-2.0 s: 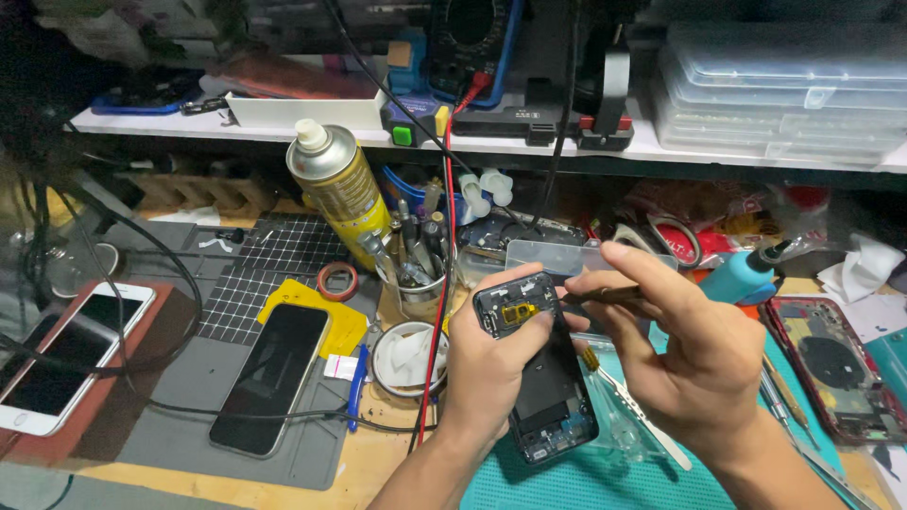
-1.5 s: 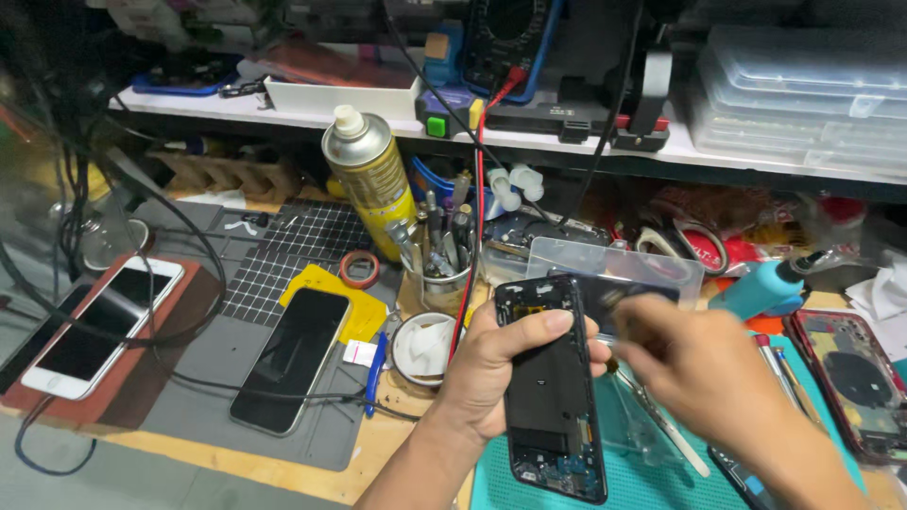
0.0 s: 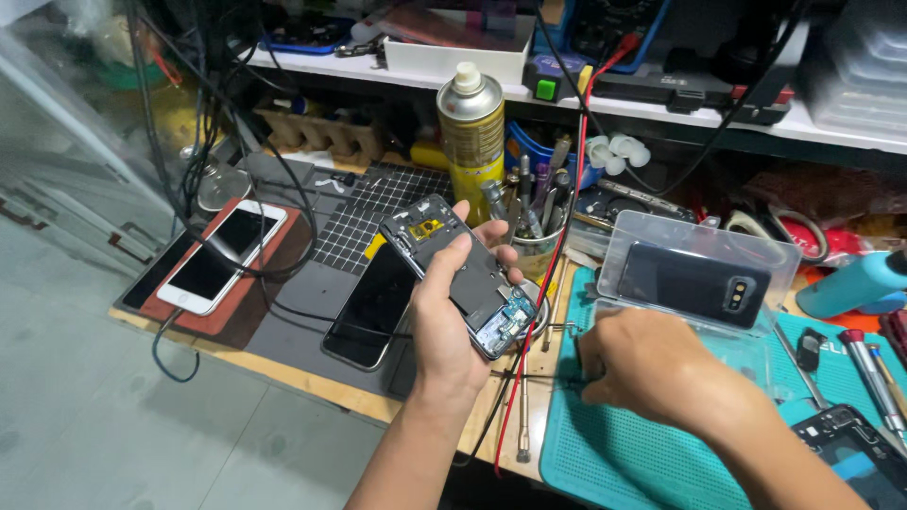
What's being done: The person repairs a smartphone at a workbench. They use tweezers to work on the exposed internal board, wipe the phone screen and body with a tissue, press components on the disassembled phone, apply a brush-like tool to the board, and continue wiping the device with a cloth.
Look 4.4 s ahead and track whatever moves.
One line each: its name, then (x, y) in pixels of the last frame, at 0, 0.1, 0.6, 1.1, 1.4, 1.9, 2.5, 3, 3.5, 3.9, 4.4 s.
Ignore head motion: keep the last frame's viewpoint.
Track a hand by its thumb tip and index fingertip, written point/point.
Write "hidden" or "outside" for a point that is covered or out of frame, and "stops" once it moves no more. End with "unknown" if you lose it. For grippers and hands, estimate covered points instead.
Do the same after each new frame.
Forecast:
black smartphone with exposed back: (461, 276) (459, 269) (449, 284) (460, 226) (436, 195) (456, 181) (458, 180) (531, 157) (662, 207) (642, 233) (647, 249)
black charging cable: (546, 377) (543, 379) (534, 382) (541, 270) (537, 234) (535, 215) (532, 229) (567, 274) (472, 339) (462, 355) (590, 357)
left hand: (456, 240)/(463, 199) (454, 238)/(463, 198) (425, 242)/(454, 214) (413, 182)/(445, 167) (402, 160)/(417, 139) (428, 150)/(426, 121) (453, 151)/(438, 117) (490, 127)/(554, 116) (736, 219)/(638, 147) (691, 212)/(599, 168) (595, 177)/(644, 224)
right hand: (592, 400)/(597, 373) (586, 382)/(592, 370) (564, 403)/(566, 386) (583, 240)/(587, 240) (545, 242)/(549, 229) (545, 229)/(550, 214) (539, 242)/(548, 230) (599, 227)/(616, 140) (722, 238)/(641, 215) (698, 234)/(603, 224) (729, 222)/(598, 240)

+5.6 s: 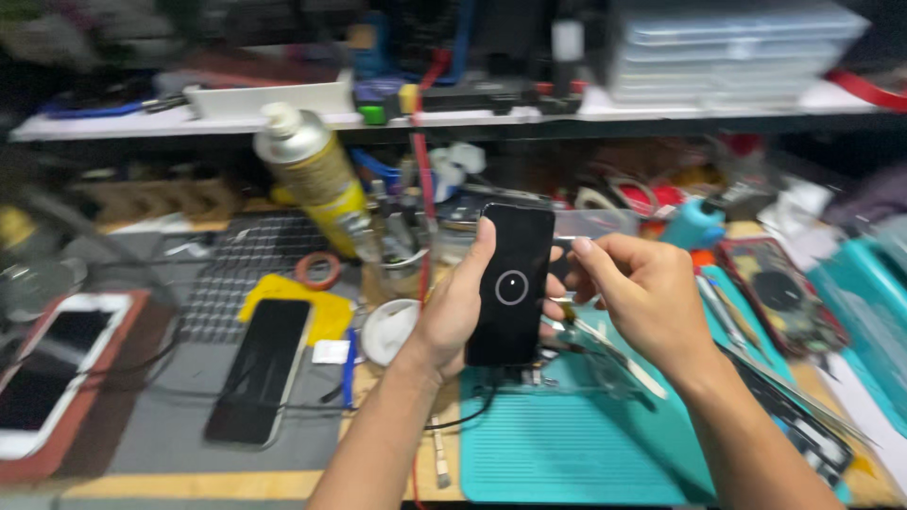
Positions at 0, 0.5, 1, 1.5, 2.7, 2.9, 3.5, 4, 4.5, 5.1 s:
black smartphone with exposed back: (510, 286) (564, 290) (546, 269) (418, 286) (214, 254) (215, 247) (251, 271) (339, 267) (390, 251) (349, 251)
black charging cable: (489, 397) (500, 387) (504, 386) (445, 425) (324, 341) (322, 335) (334, 372) (385, 379) (416, 350) (377, 354)
white tissue: (796, 215) (777, 208) (756, 217) (539, 241) (172, 134) (195, 131) (188, 166) (177, 220) (293, 153) (269, 288)
left hand: (480, 220)/(555, 254) (571, 219)/(606, 276) (537, 198)/(595, 249) (339, 227)/(464, 221) (89, 229)/(214, 186) (94, 223)/(219, 176) (128, 241)/(272, 195) (236, 218)/(357, 204) (304, 198)/(401, 181) (270, 208)/(381, 186)
right hand: (581, 245)/(570, 268) (751, 226)/(772, 203) (764, 197)/(783, 199) (573, 195)/(582, 191) (227, 104)/(217, 100) (231, 90)/(237, 88) (266, 101)/(264, 89) (307, 191)/(282, 176) (392, 195)/(352, 177) (382, 311)/(332, 298)

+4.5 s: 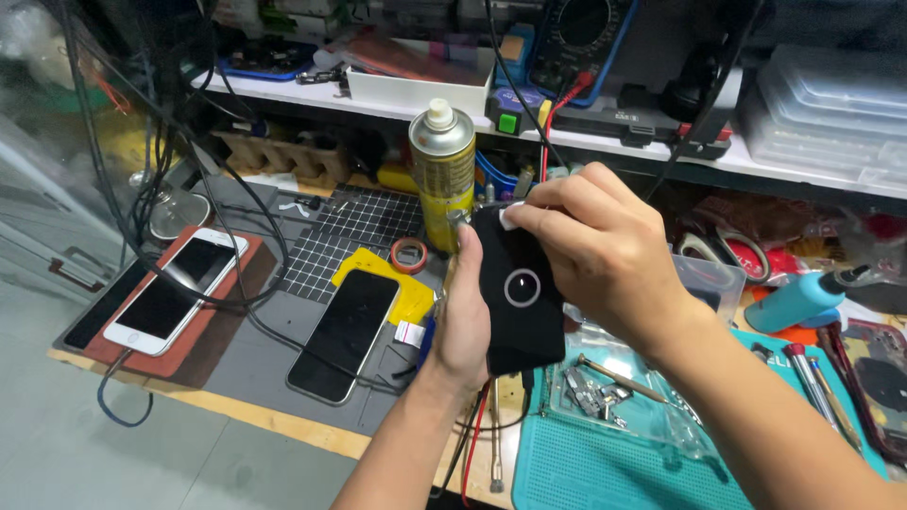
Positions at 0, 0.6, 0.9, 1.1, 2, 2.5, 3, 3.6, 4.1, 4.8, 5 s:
black smartphone with exposed back: (520, 290) (486, 283) (500, 301) (481, 289) (503, 344) (499, 339) (474, 324) (463, 320) (416, 315) (440, 313) (472, 352)
black charging cable: (527, 390) (495, 386) (510, 398) (496, 387) (496, 425) (488, 440) (483, 441) (488, 429) (452, 459) (467, 446) (501, 446)
white tissue: (510, 217) (483, 334) (479, 279) (475, 306) (483, 285) (515, 285) (453, 350) (466, 335) (434, 401) (439, 365) (454, 285)
left hand: (458, 227)/(543, 227) (428, 230)/(527, 230) (438, 249)/(520, 243) (415, 247)/(510, 236) (444, 272)/(537, 295) (428, 280)/(540, 294) (397, 269)/(516, 272) (393, 276)/(491, 262) (335, 299)/(434, 259) (364, 285)/(471, 257) (398, 305)/(477, 270)
right hand: (542, 245)/(516, 224) (509, 348)/(475, 329) (509, 295)/(490, 280) (494, 320)/(471, 306) (492, 297)/(465, 266) (510, 263)/(507, 240) (491, 376)/(459, 358) (491, 362)/(461, 347) (476, 410)/(447, 396) (461, 388)/(438, 367) (479, 303)/(466, 283)

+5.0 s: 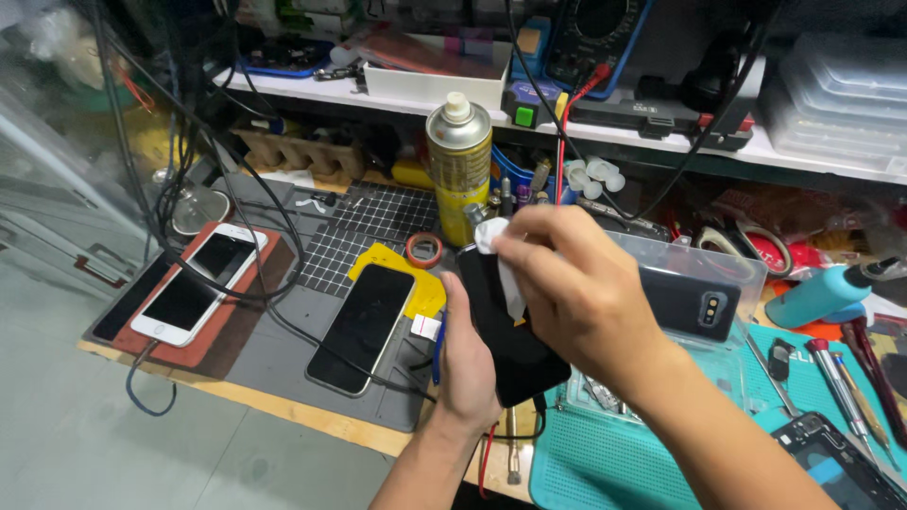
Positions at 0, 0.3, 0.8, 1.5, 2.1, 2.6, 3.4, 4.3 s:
black smartphone with exposed back: (510, 326) (473, 286) (517, 333) (472, 308) (425, 298) (442, 297) (406, 296) (394, 288)
black charging cable: (541, 415) (523, 414) (532, 423) (525, 398) (519, 380) (522, 379) (506, 329) (502, 326)
white tissue: (499, 255) (468, 306) (535, 273) (501, 320) (497, 351) (509, 345) (478, 350) (469, 343)
left hand: (438, 279)/(514, 247) (407, 258)/(509, 232) (460, 279)/(542, 277) (405, 275)/(472, 261) (341, 293)/(381, 262) (374, 281)/(421, 255) (345, 285)/(402, 252) (329, 274)/(404, 245)
right hand: (522, 273)/(511, 253) (486, 324)/(468, 302) (534, 245)/(533, 227) (512, 306)/(528, 294) (500, 333)/(511, 318) (518, 329)/(522, 322) (484, 344)/(490, 325) (475, 333)/(479, 318)

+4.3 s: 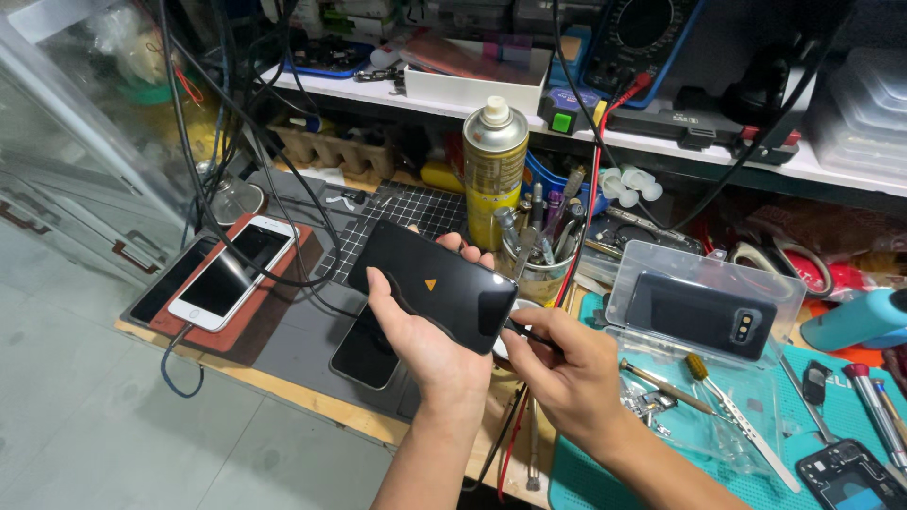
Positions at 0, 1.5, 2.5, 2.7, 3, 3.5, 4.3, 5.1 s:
black smartphone with exposed back: (432, 285) (543, 290) (634, 337) (566, 335) (472, 329) (415, 296) (456, 261) (784, 324)
black charging cable: (524, 331) (449, 318) (449, 318) (585, 362) (617, 375) stops
white tissue: (503, 344) hidden hidden hidden hidden hidden (559, 257) (820, 293)
left hand: (370, 268)/(444, 243) (531, 272)/(579, 260) (650, 319)/(677, 320) (568, 313)/(604, 307) (459, 307)/(486, 280) (417, 293)/(425, 245) (442, 243)/(457, 214) (816, 393)/(773, 259)
right hand: (509, 335)/(514, 320) (606, 308)/(605, 309) (666, 343)/(669, 345) (637, 362)/(639, 353) (579, 325)/(581, 317) (527, 302)/(530, 304) (587, 267)/(593, 278) (807, 316)/(813, 274)

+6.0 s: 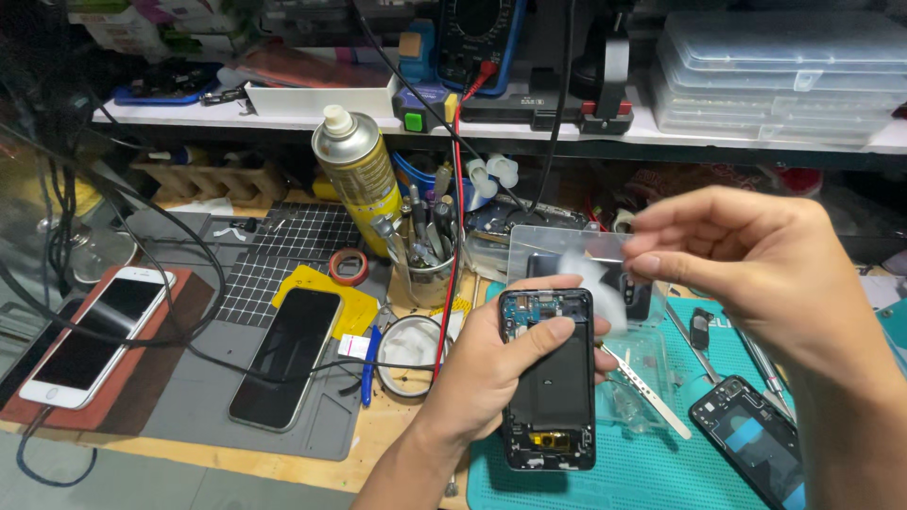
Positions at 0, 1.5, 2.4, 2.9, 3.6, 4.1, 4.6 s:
black smartphone with exposed back: (547, 378) (538, 352) (550, 330) (530, 333) (515, 321) (514, 315) (511, 313)
white tissue: (595, 288) (553, 298) (587, 286) (572, 302) (551, 293) stops
silver perforated tweezers: (646, 392) (646, 392) (632, 281) (635, 308) (616, 299) (598, 290) (619, 271)
left hand: (564, 318)/(582, 289) (565, 339)/(571, 301) (574, 309)/(574, 277) (555, 326)/(556, 285) (537, 319)/(536, 281) stops
right hand: (650, 255)/(640, 222) (577, 313)/(567, 297) (655, 289)/(640, 276) (631, 329)/(617, 287) (597, 307)/(562, 249) (599, 297)/(568, 242) (618, 289)/(619, 244)

